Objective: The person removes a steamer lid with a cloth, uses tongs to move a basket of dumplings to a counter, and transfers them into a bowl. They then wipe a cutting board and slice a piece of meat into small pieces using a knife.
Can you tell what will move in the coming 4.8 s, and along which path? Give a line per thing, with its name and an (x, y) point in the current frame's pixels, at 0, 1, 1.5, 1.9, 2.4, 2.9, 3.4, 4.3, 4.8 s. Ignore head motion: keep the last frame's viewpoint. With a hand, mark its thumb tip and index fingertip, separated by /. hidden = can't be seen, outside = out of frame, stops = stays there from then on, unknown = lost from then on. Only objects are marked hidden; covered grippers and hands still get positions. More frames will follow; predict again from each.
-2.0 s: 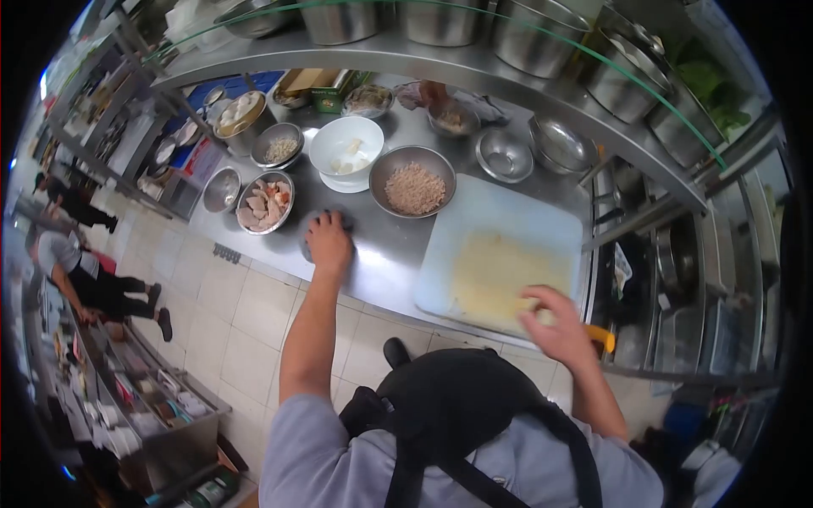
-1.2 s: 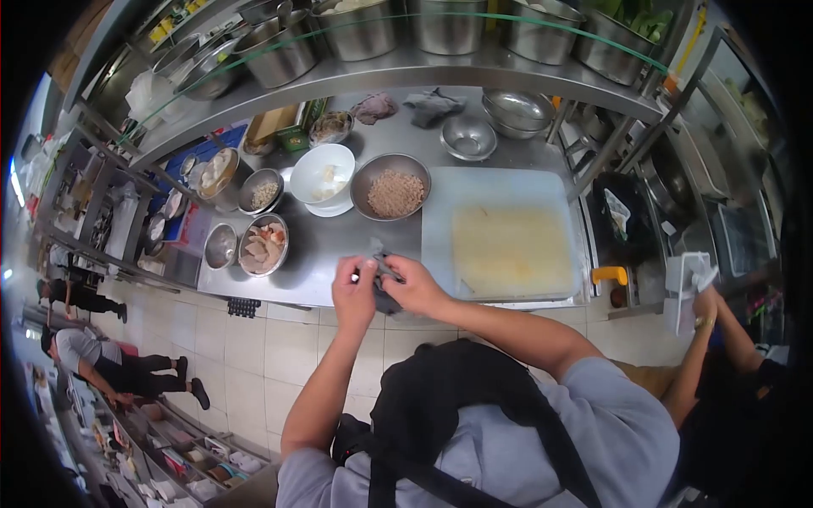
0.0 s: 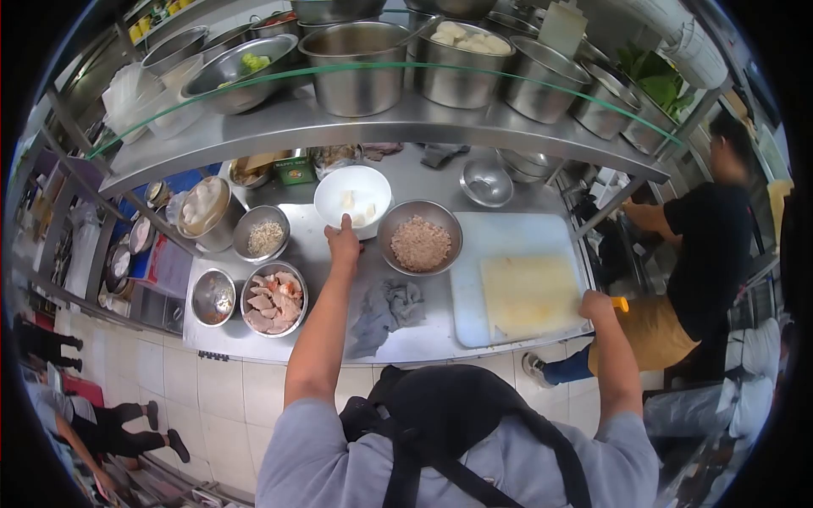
grey cloth: (386, 314) (409, 323) (426, 308) stops
yellow-handled knife: (610, 305) (632, 311) (549, 298) (550, 295) (551, 300) (560, 303) (561, 303) (561, 303) (563, 282)
white bowl with white base: (352, 199) (375, 185) stops
steel bowl of meat slices: (274, 300) (274, 300) (274, 300) (275, 297) (363, 279) (356, 281) stops
piece of meat: hidden hidden hidden hidden (332, 276) (350, 273) (418, 287) (512, 303) (512, 303)
left hand: (346, 214)/(330, 224) (404, 325)/(402, 315) (417, 329)/(414, 309) (274, 322)/(260, 314) (361, 299)/(345, 293) (376, 282)/(374, 278) (522, 317)/(524, 304) (418, 329)/(411, 322) (421, 329)/(410, 323)
right hand: (585, 307)/(587, 304) (646, 333)/(647, 322) (555, 336)/(555, 334) (554, 325)/(553, 322) (550, 324)/(554, 307) (554, 319)/(549, 312) (554, 324)/(550, 313) (551, 322)/(550, 314) (560, 308)/(563, 298)

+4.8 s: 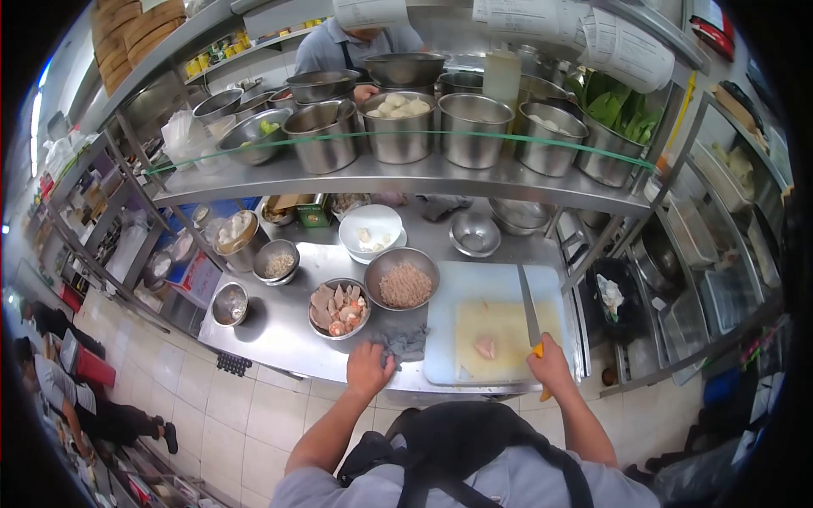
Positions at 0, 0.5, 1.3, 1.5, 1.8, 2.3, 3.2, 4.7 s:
left hand: (390, 358)/(381, 351) (391, 359)/(382, 351) (389, 359)/(381, 350) (388, 358)/(380, 349) (388, 359)/(380, 350) (399, 313)/(396, 308) (396, 149)/(406, 148) (467, 303)/(456, 304)
right hand: (534, 356)/(539, 347) (531, 348)/(532, 342) (531, 346)/(532, 342) (530, 346)/(532, 342) (531, 344)/(533, 341) (533, 346)/(533, 341) (535, 344)/(537, 339) (554, 333)/(562, 327)

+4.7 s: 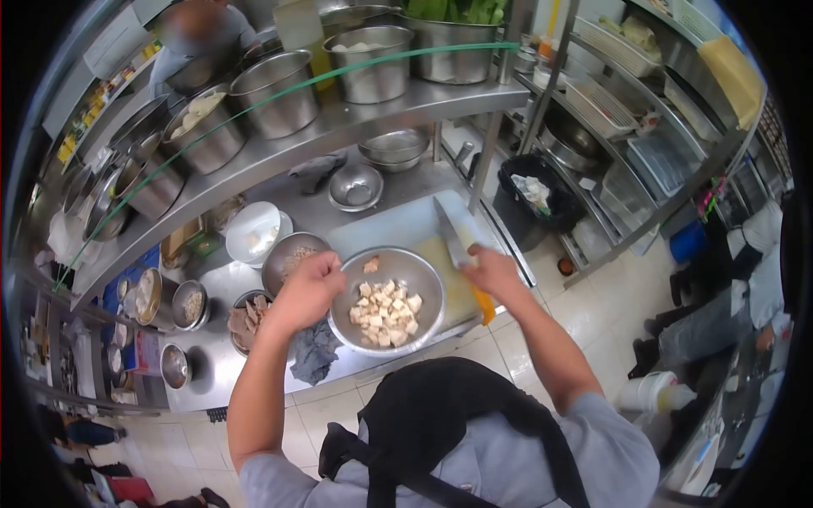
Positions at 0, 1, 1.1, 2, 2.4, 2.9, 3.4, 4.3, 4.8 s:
steel bowl of diced chicken: (386, 301) (495, 360) (496, 364) hidden hidden hidden hidden (279, 253) (453, 299)
left hand: (344, 277)/(334, 284) (353, 404)/(271, 372) (361, 419)/(263, 385) outside outside/(260, 502) outside outside (256, 272)/(256, 276) (404, 271)/(404, 265)

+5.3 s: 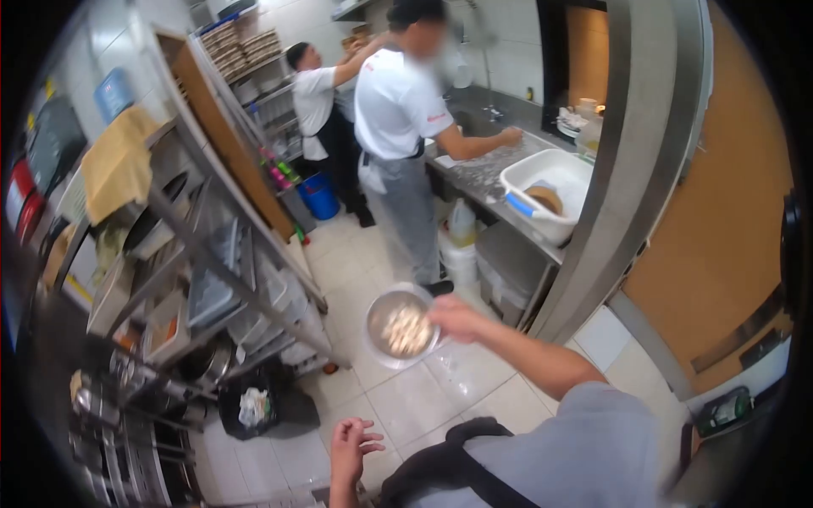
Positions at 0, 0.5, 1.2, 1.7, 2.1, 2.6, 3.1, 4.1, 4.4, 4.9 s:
steel bowl of diced chicken: (403, 325) (499, 159) (490, 101) (462, 90) (458, 98) (458, 103) (459, 126) (405, 421) (402, 463) outside
left hand: (359, 427)/(359, 426) (380, 417)/(383, 419) (378, 430)/(381, 434) (381, 429)/(384, 434) (382, 432)/(386, 437) (384, 437)/(387, 440) (385, 441)/(387, 443) outside outside outside
right hand: (423, 316)/(421, 320) (514, 154)/(513, 159) (502, 92)/(502, 99) (474, 76)/(475, 83) (471, 84)/(469, 90) (471, 89)/(470, 96) (472, 120)/(472, 128) (409, 406)/(419, 412) (402, 454)/(414, 457) outside

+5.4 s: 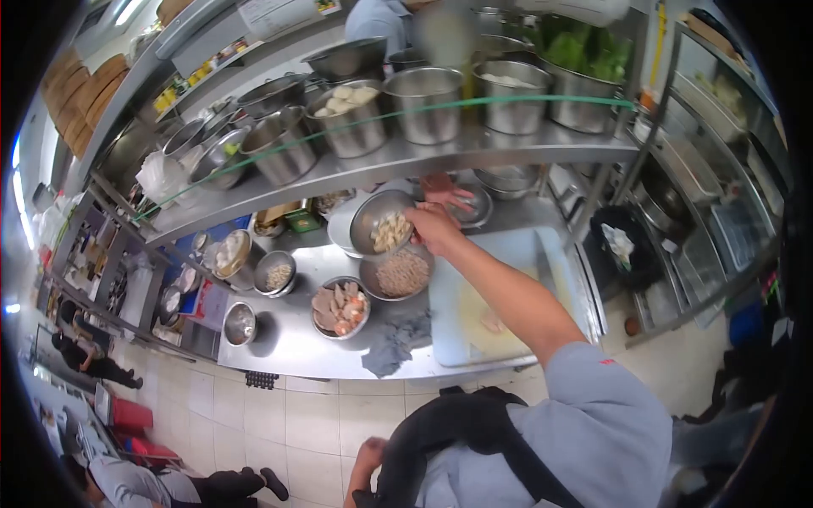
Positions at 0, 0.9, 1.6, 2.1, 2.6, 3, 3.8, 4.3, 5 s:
yellow-handled knife: (551, 298) (551, 298) (553, 312) (542, 336) (539, 340) (541, 342) (538, 344) (529, 338) (539, 344)
piece of meat: (492, 323) hidden (510, 321) (521, 320) (520, 317) stops
left hand: (388, 444)/(388, 442) (382, 374)/(382, 364) (509, 329)/(512, 322) (521, 327)/(523, 323) (518, 327)/(520, 323) (519, 327)/(520, 322) (515, 330)/(518, 324) stops
right hand: (403, 217)/(404, 224) (457, 320)/(461, 321) (563, 341)/(566, 328) (564, 379)/(564, 367) (561, 383)/(562, 374) (566, 389)/(566, 379) (562, 389)/(563, 377) (554, 386)/(556, 369) (566, 388)/(565, 373)

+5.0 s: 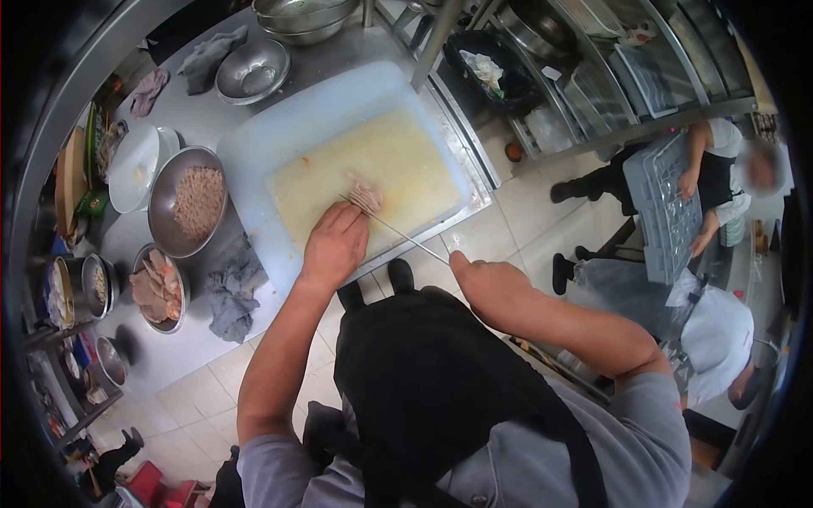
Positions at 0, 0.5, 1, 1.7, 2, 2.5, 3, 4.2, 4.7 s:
yellow-handled knife: (409, 237) (396, 232) (440, 200) (423, 205) (423, 205) (438, 211) (434, 202) (434, 192) (431, 187)
steel bowl of diced chicken: hidden hidden hidden hidden (260, 120) (260, 120) (176, 94) (185, 110) hidden
left hand: (361, 227)/(364, 221) (363, 228)/(363, 224) (363, 206)/(377, 195) (363, 191)/(363, 175) (367, 178)/(359, 178) (345, 171)/(338, 161) (220, 115)/(210, 116) (229, 121)/(220, 116) unknown
right hand: (469, 289)/(461, 269) (455, 281)/(451, 263) (473, 253)/(472, 235) (455, 258)/(456, 239) (456, 259)/(456, 236) (472, 257)/(472, 240) (463, 255)/(465, 235) (463, 242)/(467, 223) (462, 234)/(465, 213)

